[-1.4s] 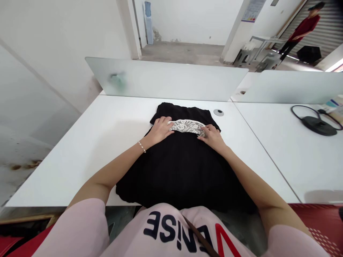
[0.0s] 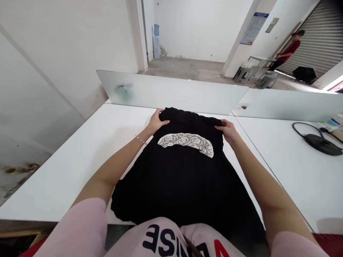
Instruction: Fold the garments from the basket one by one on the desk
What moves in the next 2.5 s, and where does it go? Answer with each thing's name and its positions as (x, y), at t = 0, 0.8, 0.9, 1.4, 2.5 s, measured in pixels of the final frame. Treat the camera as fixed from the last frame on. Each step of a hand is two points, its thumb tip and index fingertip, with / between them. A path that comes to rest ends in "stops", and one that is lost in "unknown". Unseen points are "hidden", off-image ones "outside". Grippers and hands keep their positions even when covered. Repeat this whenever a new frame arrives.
black garment with white lace trim: (186, 168) (183, 190) (183, 188) (195, 175) (171, 172)
left hand: (169, 122)/(164, 113) (129, 169)/(128, 163) (137, 171)/(133, 163) (159, 161)/(155, 149) unknown
right hand: (213, 126)/(219, 124) (242, 192)/(242, 187) (231, 194)/(233, 183) (232, 174)/(240, 161) (187, 176)/(186, 161)

